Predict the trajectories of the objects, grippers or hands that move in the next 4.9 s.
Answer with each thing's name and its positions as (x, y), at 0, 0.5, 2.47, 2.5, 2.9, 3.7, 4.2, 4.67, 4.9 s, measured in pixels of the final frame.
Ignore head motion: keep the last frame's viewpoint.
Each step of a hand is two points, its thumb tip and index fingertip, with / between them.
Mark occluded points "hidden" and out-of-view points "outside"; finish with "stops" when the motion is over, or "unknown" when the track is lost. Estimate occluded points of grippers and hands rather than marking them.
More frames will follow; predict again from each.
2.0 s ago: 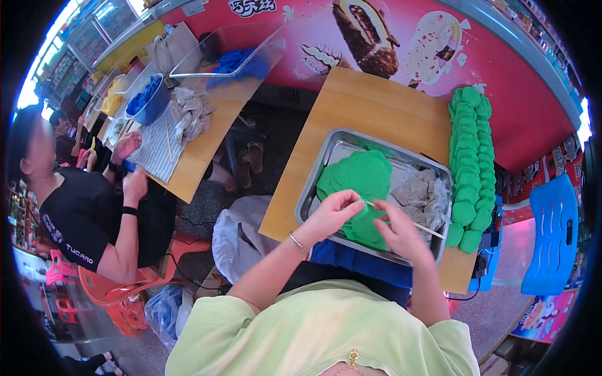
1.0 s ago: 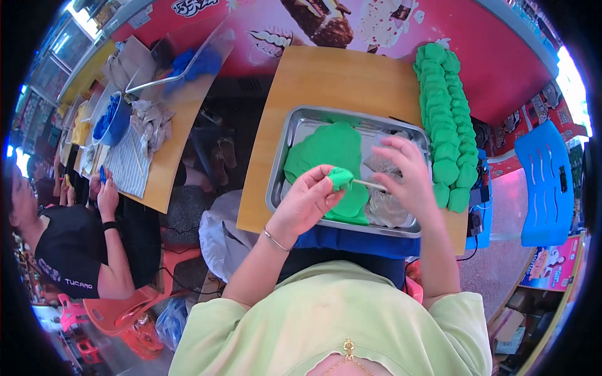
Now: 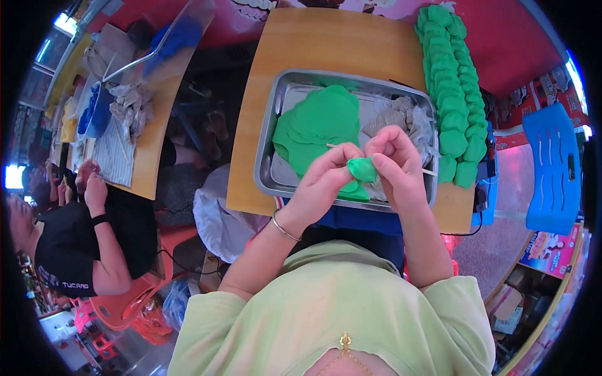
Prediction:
green fabric piece: (361, 169) (345, 157) (333, 152) (335, 151) (342, 156) (353, 155) (346, 167) (325, 142) (318, 147)
thin wooden stick: (427, 172) (427, 172) (427, 172) (427, 172) (427, 172) (427, 172) (427, 172) (427, 172) (370, 160)
left hand: (354, 165)/(357, 159) (338, 148)/(350, 149) (337, 153)/(341, 155) (338, 153)/(340, 155) (348, 176)/(332, 170) (344, 156)/(347, 142) (339, 160)/(340, 146) (329, 146)/(328, 134) (317, 144)/(319, 135)
right hand: (376, 156)/(375, 143) (361, 159)/(365, 147) (351, 157)/(351, 150) (351, 157)/(351, 150) (356, 147)/(360, 145) (370, 141)/(367, 139) (361, 154)/(360, 143) (377, 153)/(384, 138) (381, 163)/(381, 153)

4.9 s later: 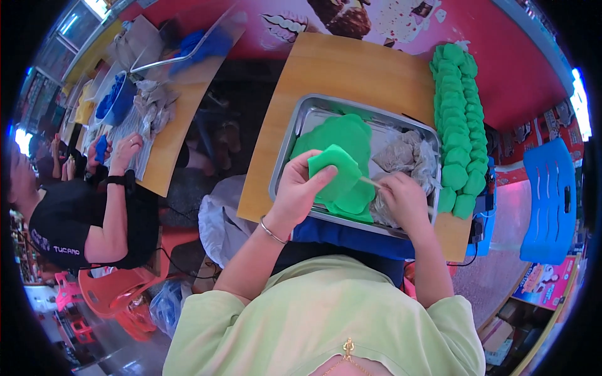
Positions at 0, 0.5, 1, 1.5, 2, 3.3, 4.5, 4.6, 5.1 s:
green fabric piece: (334, 169) (334, 171) (348, 183) (349, 182) (342, 193) (367, 185) (346, 187) (340, 184) (320, 163)
thin wooden stick: (378, 185) (389, 192) (380, 197) (379, 196) (388, 201) hidden (375, 199) (376, 196) (380, 190)
left hand: (333, 166)/(336, 158) (335, 174)/(338, 163) (350, 182)/(356, 177) (350, 178)/(356, 173) (348, 184)/(358, 183) (353, 155)/(372, 164) (337, 179)/(342, 181) (327, 175)/(337, 178) (300, 152)/(320, 145)
right hand: (387, 190)/(387, 180) (401, 193)/(400, 183) (381, 205)/(382, 193) (381, 198)/(385, 188) (385, 199)/(387, 196) (396, 199)/(396, 193) (378, 202)/(378, 193) (379, 203)/(379, 194) (385, 201)/(384, 196)

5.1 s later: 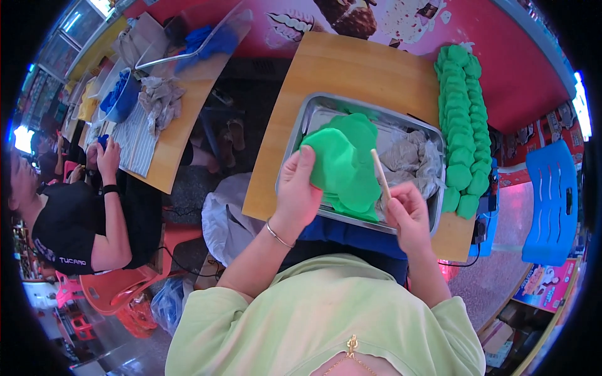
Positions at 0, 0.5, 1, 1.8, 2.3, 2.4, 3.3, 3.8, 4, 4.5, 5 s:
green fabric piece: (329, 160) (354, 178) (370, 188) stops
thin wooden stick: (386, 188) (422, 212) stops
beige sheer fabric piece: (399, 155) (399, 155) (399, 152) (386, 174) (385, 189) (386, 191) (386, 197) (379, 198) (383, 200) (394, 205) (395, 204)
left hand: (309, 148)/(329, 143) (345, 168)/(350, 155) (353, 171)/(356, 147) (379, 170)/(371, 173) (389, 192)/(390, 184) (384, 191)/(389, 183) (378, 198)/(376, 190) (365, 179)/(367, 171) (370, 189)/(369, 173) (358, 189)/(354, 175) (360, 187)/(352, 180)
right hand: (391, 199)/(390, 194) (419, 171)/(420, 163) (410, 149)/(412, 144) (400, 173)/(395, 166) (406, 181)/(403, 182) (403, 185)/(403, 185) (404, 179)/(403, 169) (397, 178)/(394, 172) (395, 187)/(393, 175) (399, 201)/(392, 191) (394, 199)/(394, 191)

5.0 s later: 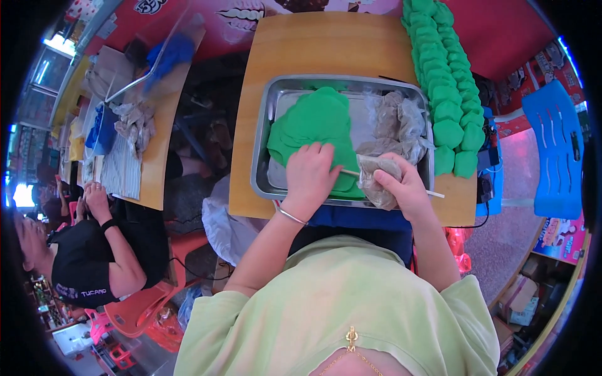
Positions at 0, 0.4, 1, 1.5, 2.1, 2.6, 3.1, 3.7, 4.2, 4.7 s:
green fabric piece: (340, 169) (327, 163) (324, 155) (322, 152) (320, 146) (330, 150) (330, 147) (335, 153) (333, 163) (332, 166)
beige sheer fabric piece: (378, 179) (348, 182) (348, 171) (355, 173) (351, 162) (355, 172) (352, 168) (353, 177) (350, 172) (358, 170)
left hand: (342, 165)/(330, 160) (329, 161)/(326, 155) (328, 159)/(320, 148) (333, 162)/(323, 150) (335, 164)/(328, 159) (341, 167)/(332, 144) (337, 164)/(333, 158) (341, 172)/(335, 164) (333, 167)/(329, 164) (337, 174)/(333, 169)
right hand: (377, 172)/(376, 163) (343, 177)/(346, 168) (347, 165)/(353, 159) (347, 164)/(354, 158) (340, 155)/(347, 139) (349, 154)/(346, 144) (347, 158)/(349, 146) (344, 161)/(347, 150) (345, 180)/(345, 147) (349, 167)/(360, 157)

